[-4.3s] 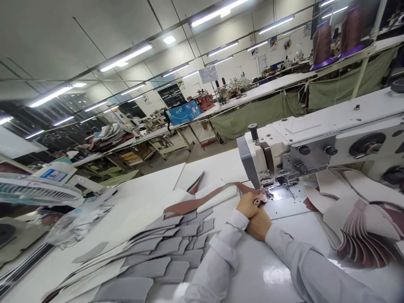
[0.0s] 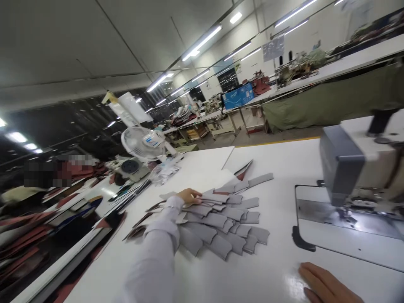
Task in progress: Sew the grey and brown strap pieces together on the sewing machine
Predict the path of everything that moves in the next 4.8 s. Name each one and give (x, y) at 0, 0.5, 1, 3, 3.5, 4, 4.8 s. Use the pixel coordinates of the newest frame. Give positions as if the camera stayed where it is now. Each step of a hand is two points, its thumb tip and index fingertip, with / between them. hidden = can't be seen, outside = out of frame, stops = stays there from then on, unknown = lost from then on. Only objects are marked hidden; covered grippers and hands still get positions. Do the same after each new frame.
long brown strap with grey backing: (189, 200) (224, 209) (284, 226) hidden hidden (283, 227) (258, 216)
short grey and brown strap piece: hidden hidden hidden hidden outside outside (300, 215)

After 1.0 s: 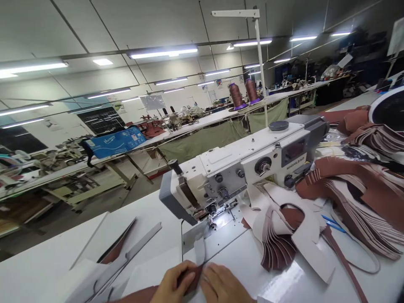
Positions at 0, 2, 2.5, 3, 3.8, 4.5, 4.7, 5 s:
long brown strap with grey backing: (151, 293) hidden hidden (158, 293) outside (135, 289) stops
short grey and brown strap piece: hidden (277, 213) (273, 213) (260, 214) (156, 268) (164, 279) (163, 277) (164, 275)
left hand: (195, 270)/(196, 274) (276, 228)/(272, 209) (267, 220)/(270, 213) (261, 207)/(262, 204) (160, 280)/(166, 255) (202, 263)/(212, 258) stops

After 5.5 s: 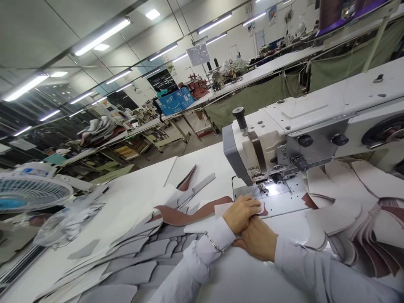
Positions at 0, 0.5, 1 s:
short grey and brown strap piece: (222, 210) (222, 204) (224, 199)
left hand: (253, 215)/(262, 215) (258, 208)/(263, 206) (256, 200)/(264, 200)
right hand: (233, 241)/(241, 229) (237, 229)/(243, 222) (242, 221)/(247, 216)

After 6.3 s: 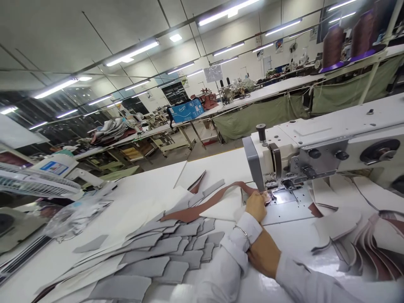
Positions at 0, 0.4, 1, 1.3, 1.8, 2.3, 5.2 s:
long brown strap with grey backing: (211, 201) (219, 213) (209, 254) (218, 277) (207, 265) (223, 267) hidden
short grey and brown strap piece: (226, 208) (247, 288) outside outside outside outside hidden
left hand: (264, 204)/(269, 199) (249, 230)/(254, 225) (230, 280)/(234, 270) (230, 276)/(231, 271) (250, 298)/(255, 296) outside unknown
right hand: (243, 242)/(240, 236) (260, 240)/(260, 217) (248, 272)/(256, 286) outside (255, 293)/(256, 294) (270, 285)/(263, 297) (150, 234)/(156, 235)

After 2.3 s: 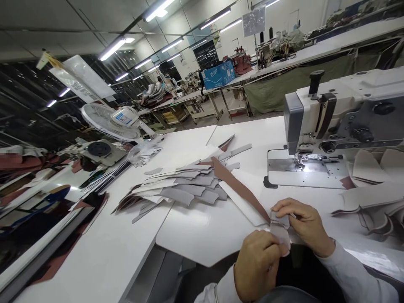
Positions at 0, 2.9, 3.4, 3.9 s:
long brown strap with grey backing: hidden (175, 170) (239, 175) (251, 168)
right hand: (283, 215)/(276, 219) (190, 169)/(194, 171) (278, 190)/(275, 191) (277, 209)/(277, 198)

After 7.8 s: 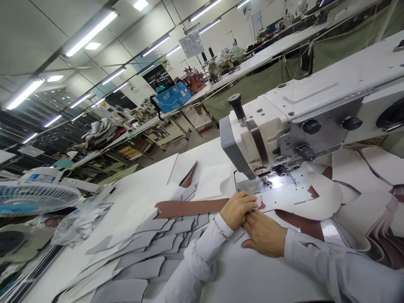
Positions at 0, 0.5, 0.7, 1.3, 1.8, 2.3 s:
left hand: (253, 209)/(259, 209) (259, 201)/(264, 200) (261, 196)/(266, 195) (262, 196)/(268, 194) (259, 192)/(268, 192) (262, 194)/(271, 193)
right hand: (241, 246)/(240, 220) (246, 228)/(249, 213) (250, 221)/(252, 209) (251, 217)/(254, 207) (248, 217)/(253, 204) (246, 219)/(254, 207)

